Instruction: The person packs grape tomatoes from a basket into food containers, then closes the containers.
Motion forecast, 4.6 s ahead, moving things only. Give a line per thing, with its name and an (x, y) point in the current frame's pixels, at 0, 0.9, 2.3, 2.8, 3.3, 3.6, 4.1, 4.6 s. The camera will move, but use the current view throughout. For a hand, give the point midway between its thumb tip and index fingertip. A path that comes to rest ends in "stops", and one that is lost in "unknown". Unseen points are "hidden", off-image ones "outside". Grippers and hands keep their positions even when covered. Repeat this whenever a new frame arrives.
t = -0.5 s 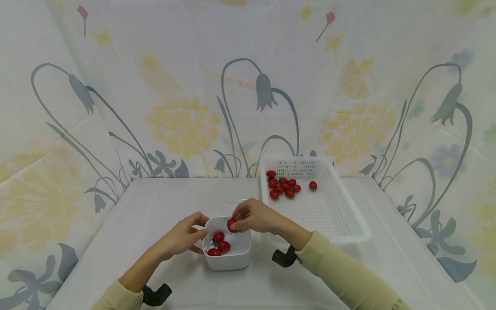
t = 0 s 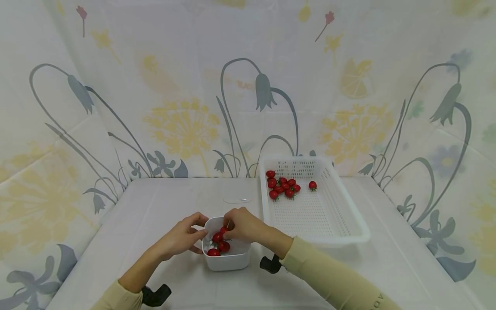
right hand: (226, 233) (226, 236) (261, 217) (277, 205) (291, 193) (295, 189) (295, 189) (292, 194)

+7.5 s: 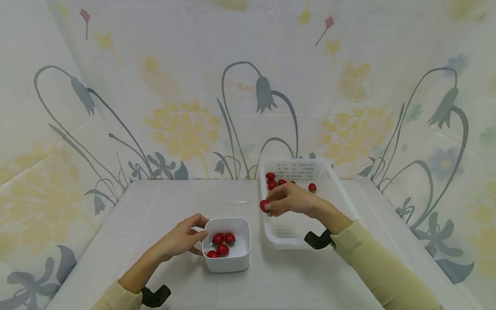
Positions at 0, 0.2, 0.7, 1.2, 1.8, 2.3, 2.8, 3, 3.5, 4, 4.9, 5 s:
red grape tomato: (264, 206) (258, 207) (236, 220) (221, 231) (217, 238) (219, 240) (225, 246) stops
right hand: (268, 205) (261, 208) (240, 220) (224, 231) (220, 239) (222, 241) (228, 238) (232, 237) (253, 228) (271, 217) (287, 194) (286, 194)

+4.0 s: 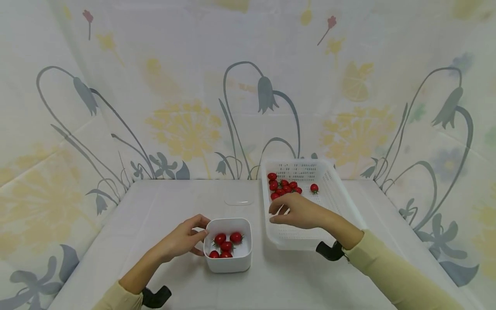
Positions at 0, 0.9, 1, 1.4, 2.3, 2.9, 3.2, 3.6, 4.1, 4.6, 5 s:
red grape tomato: (274, 196) (274, 196) (274, 196) (274, 196) (275, 199) (274, 196) (274, 195) (278, 194) (281, 196) (275, 202) (265, 210)
right hand: (272, 218) (288, 195) (288, 194) (284, 196) (278, 201) (276, 200) (277, 199) (281, 197) (284, 198) (278, 203) (268, 210)

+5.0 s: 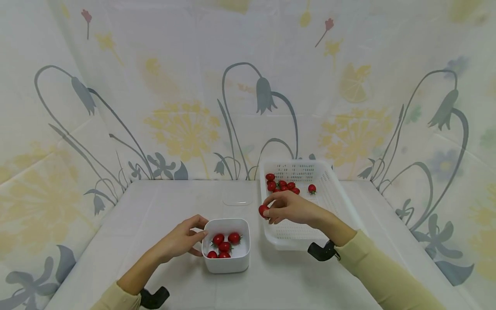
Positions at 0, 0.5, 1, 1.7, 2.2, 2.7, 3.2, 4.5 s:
red grape tomato: (263, 210) (247, 218) (228, 229) (224, 235) stops
right hand: (266, 210) (249, 219) (230, 229) (223, 240) (224, 240) (231, 237) (242, 235) (298, 187)

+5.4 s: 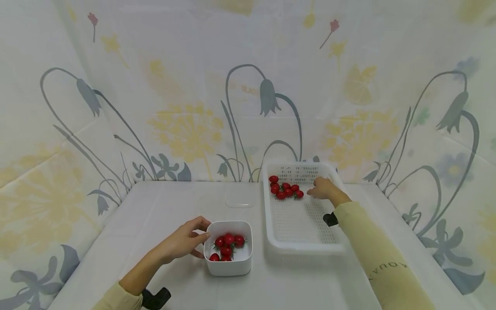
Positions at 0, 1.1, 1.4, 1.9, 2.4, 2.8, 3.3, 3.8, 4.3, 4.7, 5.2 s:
red grape tomato: (315, 184) (299, 200) (293, 201) (286, 202) (282, 205) (275, 204) (261, 211) (247, 219) (230, 230) (218, 238) (217, 242)
right hand: (314, 189) (301, 200) (293, 201) (289, 200) (285, 203) (278, 203) (263, 210) (249, 217) (232, 229) (220, 238) (218, 242)

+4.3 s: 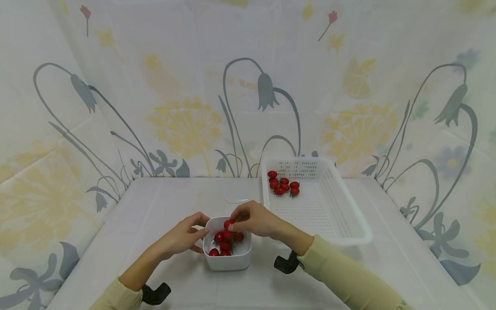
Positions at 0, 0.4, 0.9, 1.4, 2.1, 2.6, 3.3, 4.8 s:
red grape tomato: (229, 226) (217, 234) (216, 238) (215, 242) stops
right hand: (231, 225) (220, 234) (218, 238) (219, 239) (237, 232) (260, 221) (294, 191) (299, 190)

